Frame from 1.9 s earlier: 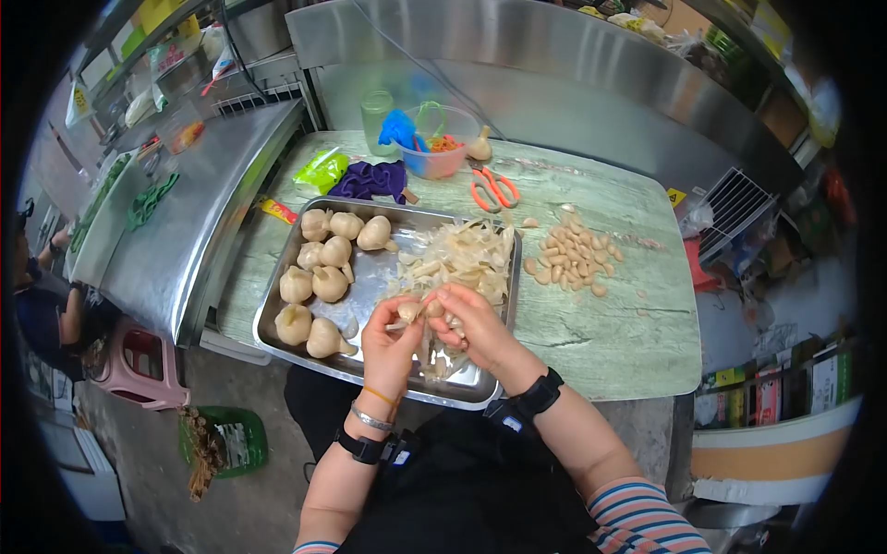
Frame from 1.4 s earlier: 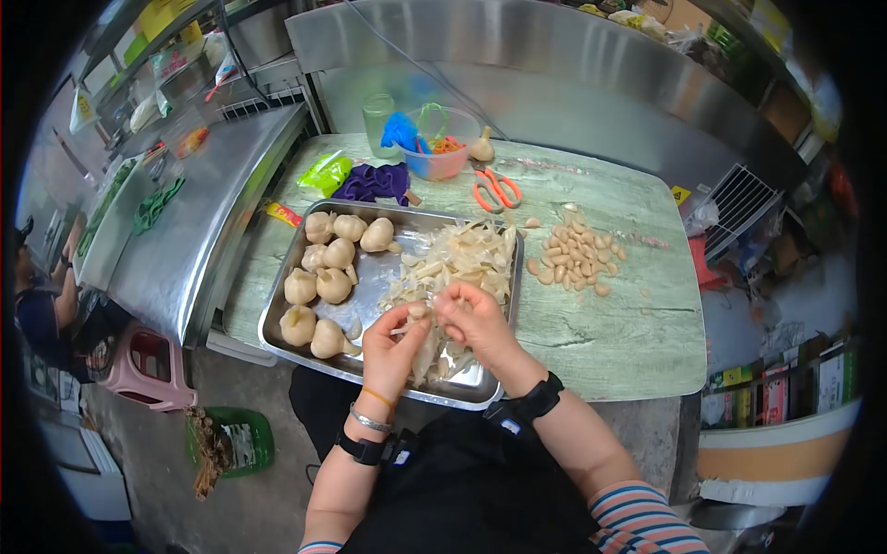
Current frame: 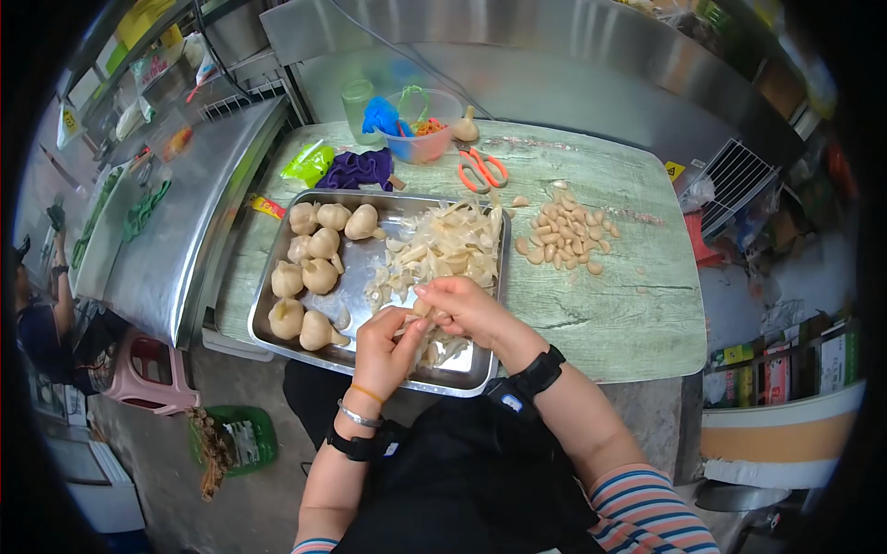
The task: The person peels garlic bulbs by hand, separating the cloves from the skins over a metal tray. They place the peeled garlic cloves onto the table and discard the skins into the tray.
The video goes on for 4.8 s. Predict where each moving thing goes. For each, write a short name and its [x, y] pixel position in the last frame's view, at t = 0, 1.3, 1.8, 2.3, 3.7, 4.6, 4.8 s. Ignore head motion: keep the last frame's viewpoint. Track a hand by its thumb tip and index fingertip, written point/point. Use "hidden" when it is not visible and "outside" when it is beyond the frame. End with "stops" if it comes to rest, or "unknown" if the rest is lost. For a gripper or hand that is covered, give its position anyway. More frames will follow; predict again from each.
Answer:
garlic clove: [421, 310] [423, 297] [406, 300] [433, 287] hidden hidden hidden
left hand: [426, 322]/[418, 318] [426, 309]/[413, 284] [396, 292]/[391, 281] [391, 299]/[377, 270] [393, 293]/[388, 282] [390, 295]/[377, 280] [404, 300]/[397, 282]
right hand: [419, 286]/[426, 305] [436, 276]/[426, 282] [422, 297]/[418, 292] [434, 281]/[433, 278] [441, 283]/[443, 280] [418, 301]/[418, 280] [418, 302]/[419, 274]

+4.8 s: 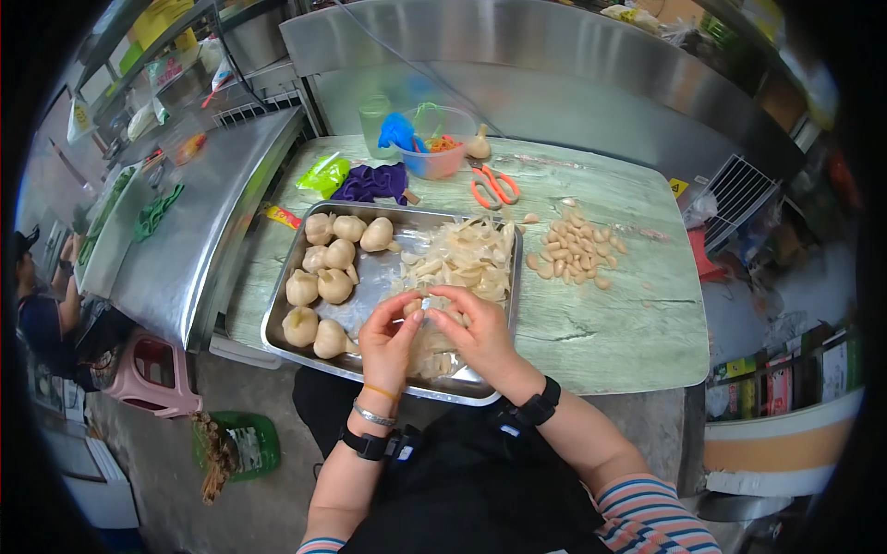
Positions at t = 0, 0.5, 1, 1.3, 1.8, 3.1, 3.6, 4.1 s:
garlic clove: [413, 307] [415, 305] [449, 319] [428, 316] [420, 309] [397, 307] [426, 311] [428, 312]
left hand: [421, 310]/[414, 293] [418, 310]/[413, 290] [447, 324]/[435, 302] [431, 316]/[428, 303] [416, 306]/[413, 298] [385, 296]/[402, 290] [420, 309]/[432, 297] [420, 316]/[419, 310]
right hand: [435, 312]/[437, 286] [451, 295]/[454, 297] [460, 278]/[428, 295] [443, 296]/[428, 296] [435, 313]/[430, 307] [432, 332]/[436, 330] [426, 316]/[421, 309] [431, 322]/[432, 306]

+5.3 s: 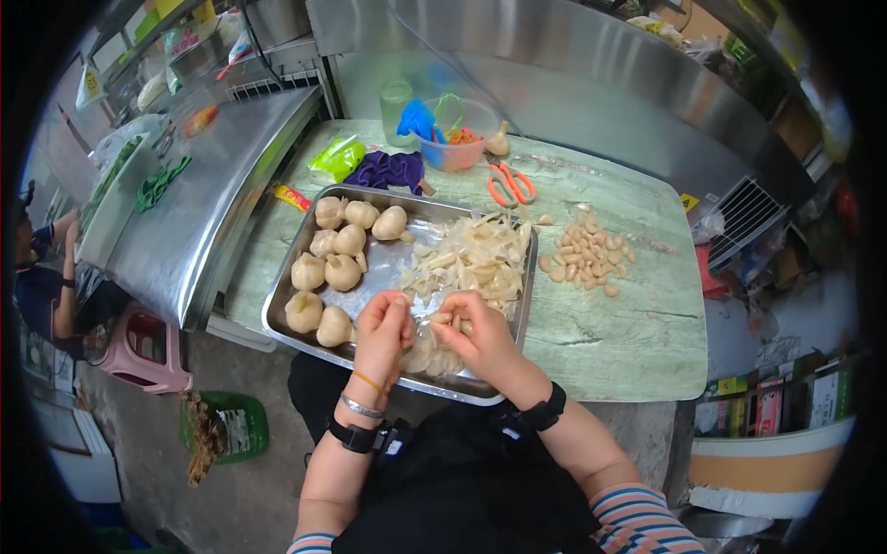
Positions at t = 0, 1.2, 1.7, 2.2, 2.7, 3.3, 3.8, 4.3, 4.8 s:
garlic clove: hidden [422, 303] [427, 310] [426, 309] [429, 311] [438, 312] [429, 310] [435, 315] [423, 308]
left hand: [402, 294]/[409, 303] [420, 305]/[420, 290] [420, 305]/[426, 295] [418, 300]/[420, 294] [433, 308]/[428, 289] [424, 309]/[434, 292] [417, 300]/[423, 295] [426, 305]/[435, 297] [413, 296]/[427, 293]
right hand: [436, 326]/[443, 304] [439, 320]/[434, 292] [444, 318]/[443, 304] [438, 318]/[439, 302] [444, 321]/[447, 312] [463, 299]/[465, 291] [441, 313]/[441, 303] [445, 318]/[447, 315] [466, 292]/[464, 290]

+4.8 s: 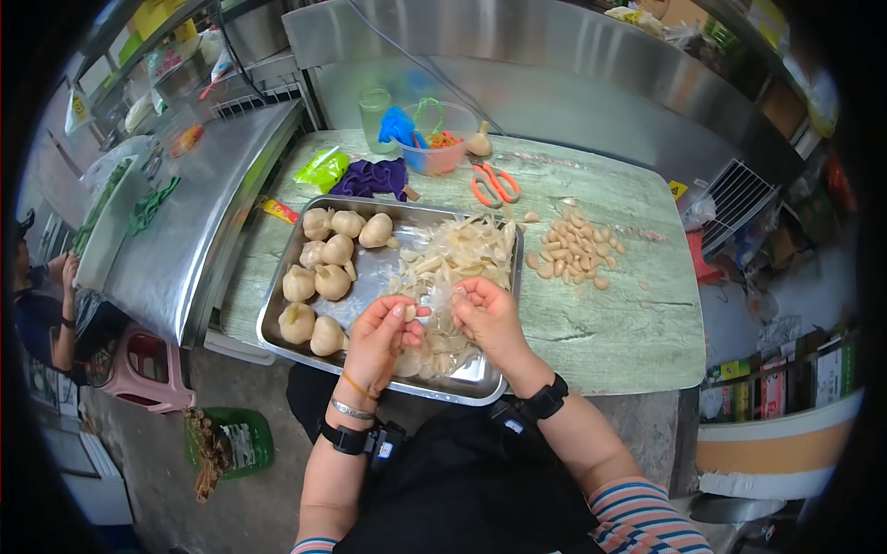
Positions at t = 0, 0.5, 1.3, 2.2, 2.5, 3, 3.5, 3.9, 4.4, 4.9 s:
garlic bulb: [376, 231] [376, 231] [376, 231] [376, 231] [376, 231] [376, 231] [370, 235] [422, 336] [431, 366] [429, 328]
garlic clove: [410, 313] [379, 305] hidden hidden hidden hidden hidden hidden hidden hidden
handful of garlic skins: [430, 359] [430, 359] [430, 359] [423, 362] [453, 333] [454, 252] hidden hidden hidden hidden
left hand: [399, 301]/[413, 298] [348, 278]/[381, 270] [388, 303]/[394, 300] [353, 306]/[355, 295] stops
right hand: [454, 294]/[451, 292] [456, 281]/[429, 296] [599, 192]/[585, 200] [408, 335]/[388, 312] [465, 326]/[447, 313] [468, 260]/[452, 225] [386, 244]/[374, 232] [439, 334]/[410, 326] [441, 359]/[415, 356] [435, 306]/[429, 316]

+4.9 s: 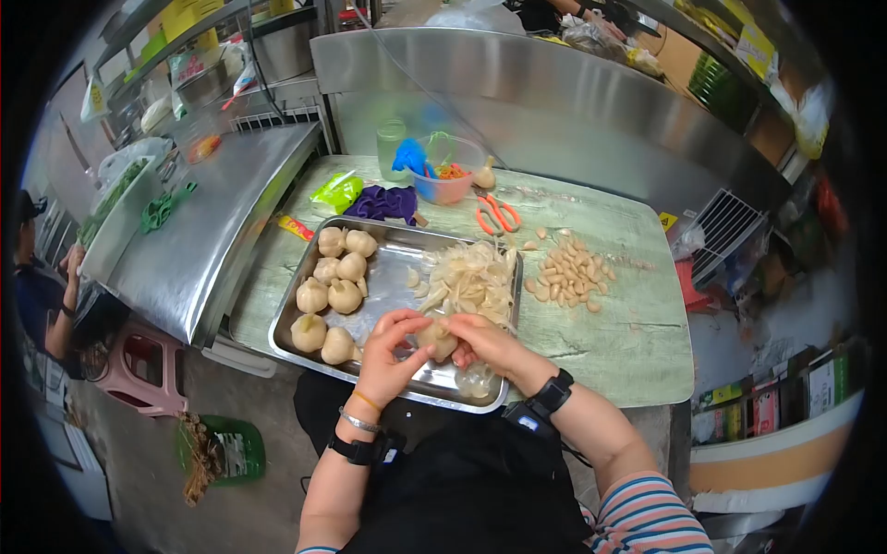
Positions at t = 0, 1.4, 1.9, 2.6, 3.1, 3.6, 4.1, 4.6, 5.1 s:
garlic bulb: [438, 339] [447, 329] [448, 339] [437, 320] [447, 341] [443, 342] [440, 325] [444, 338] [444, 338]
left hand: [428, 341]/[423, 314] [434, 319]/[424, 320] [434, 328]/[428, 324] [380, 299]/[380, 290] [440, 332]/[440, 322] [430, 318]/[432, 316] [384, 297]/[384, 284] [436, 323]/[435, 319] [434, 321]/[433, 320]
right hand: [443, 321]/[437, 330] [444, 329]/[448, 316] [443, 331]/[448, 319] [456, 321]/[462, 311] [452, 327]/[452, 306] [445, 330]/[453, 321] [454, 321]/[456, 311] [448, 323]/[448, 310] [446, 327]/[454, 319]

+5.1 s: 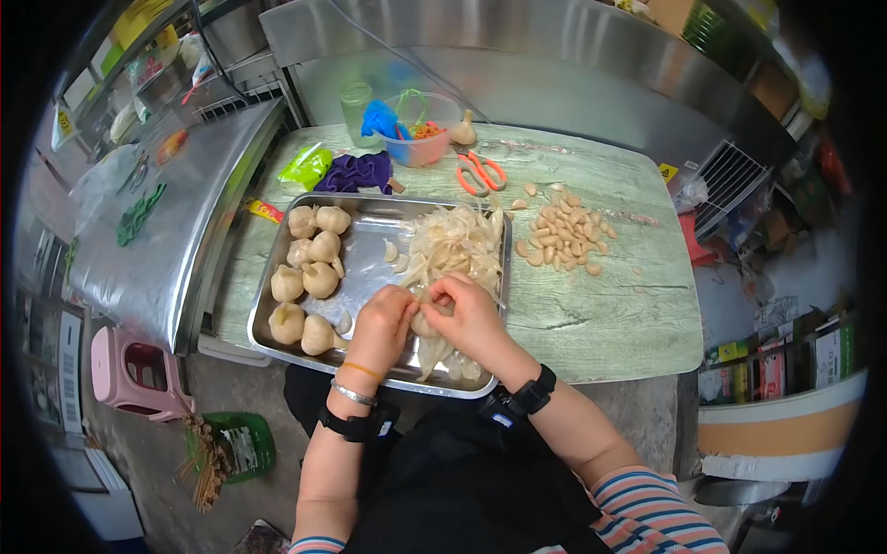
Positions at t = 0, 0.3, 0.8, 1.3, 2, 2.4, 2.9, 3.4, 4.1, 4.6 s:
garlic bulb: [425, 319] [417, 309] [413, 303] [411, 309] [415, 294] [412, 310] [413, 306] [414, 302] [419, 309] hidden
garlic clove: hidden hidden hidden hidden hidden hidden [384, 304] [351, 287] [405, 297] hidden
left hand: [413, 301]/[412, 300] [396, 290]/[396, 289] [394, 289]/[391, 284] [396, 289]/[397, 283] [357, 275]/[353, 261] [408, 299]/[394, 289] [397, 307]/[398, 299] [353, 288]/[348, 263] [411, 300]/[398, 292] [375, 282]/[381, 277]
right hand: [427, 305]/[436, 296] [431, 302]/[432, 297] [418, 296]/[424, 274] [420, 298]/[424, 292] [431, 287]/[436, 285] [420, 304]/[424, 299] [423, 301]/[428, 298] [428, 292]/[436, 290] [405, 299]/[406, 283] [435, 271]/[436, 274]

